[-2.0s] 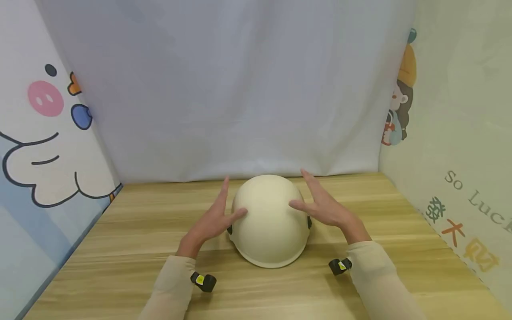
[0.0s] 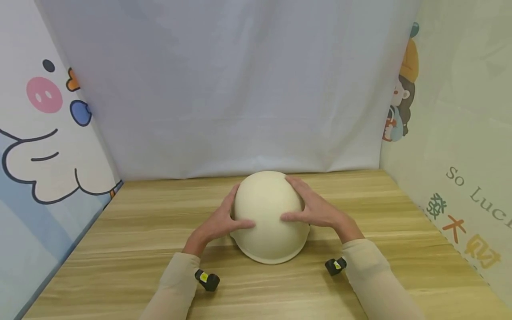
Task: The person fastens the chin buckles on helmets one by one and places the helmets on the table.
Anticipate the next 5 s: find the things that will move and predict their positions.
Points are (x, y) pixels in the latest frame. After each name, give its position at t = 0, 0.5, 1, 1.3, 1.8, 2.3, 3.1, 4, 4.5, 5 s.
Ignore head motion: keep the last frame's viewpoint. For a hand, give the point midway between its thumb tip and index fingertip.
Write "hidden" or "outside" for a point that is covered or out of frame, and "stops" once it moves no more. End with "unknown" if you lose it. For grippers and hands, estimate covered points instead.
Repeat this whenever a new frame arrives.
cream helmet with black chin straps: (270, 217) (269, 216) (271, 216) (271, 215) (272, 213) (271, 211) (271, 209) (275, 205) stops
left hand: (244, 198) (243, 198) (245, 197) (247, 196) (245, 195) (247, 194) (248, 192) stops

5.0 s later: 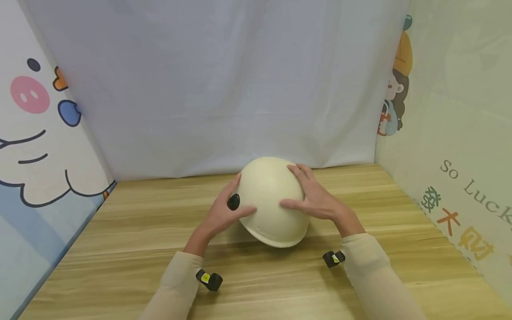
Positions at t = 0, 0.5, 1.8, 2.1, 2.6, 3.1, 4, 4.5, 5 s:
cream helmet with black chin straps: (271, 202) (274, 197) (273, 194) (274, 193) (274, 192) (277, 189) stops
right hand: (280, 182) (288, 177) (291, 174) (291, 173) (289, 172) (290, 173) (290, 171) stops

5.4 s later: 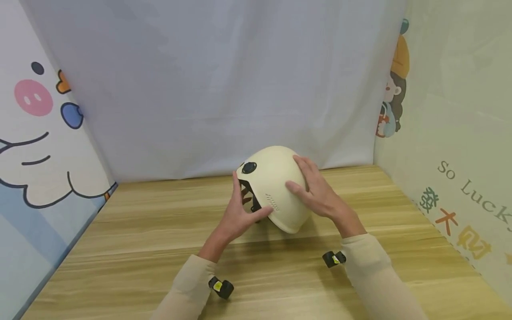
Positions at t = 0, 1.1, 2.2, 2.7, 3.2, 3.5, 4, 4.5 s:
left hand: (248, 185) (253, 187) (263, 197) (271, 204) (271, 199) stops

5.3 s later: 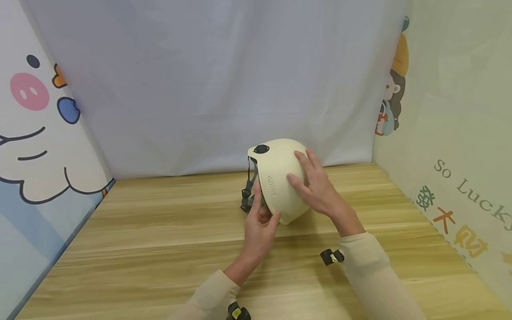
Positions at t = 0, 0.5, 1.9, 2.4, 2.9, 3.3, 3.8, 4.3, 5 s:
left hand: (265, 195) (267, 192) (273, 197) (275, 197) (278, 199) (279, 200) (278, 206) (279, 215) (280, 213)

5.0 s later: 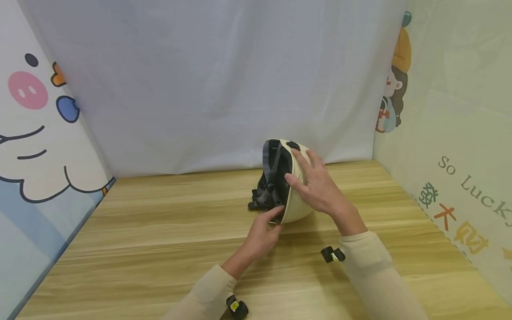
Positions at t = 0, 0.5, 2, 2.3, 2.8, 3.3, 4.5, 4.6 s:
left hand: (281, 212) (280, 212) (270, 212) (270, 212) (270, 211) (265, 210) (252, 199) (250, 199)
right hand: (285, 162) (285, 162) (287, 161) (288, 162) (289, 162) (289, 162) (295, 161) (296, 161)

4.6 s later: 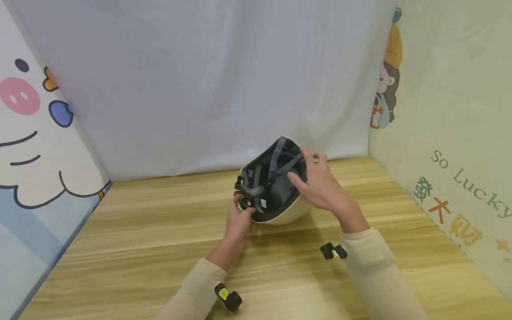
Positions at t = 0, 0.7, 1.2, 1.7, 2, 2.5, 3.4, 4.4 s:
cream helmet with black chin straps: (277, 181) (276, 184) (276, 185) (278, 187) (275, 191) (274, 192) (274, 197) (273, 198)
left hand: (246, 198) (247, 196) (246, 194) (243, 191) (241, 191) (239, 190) (237, 187) (237, 187)
right hand: (290, 160) (297, 165) (301, 168) (303, 173) (300, 175) (298, 177) (299, 177) (273, 184)

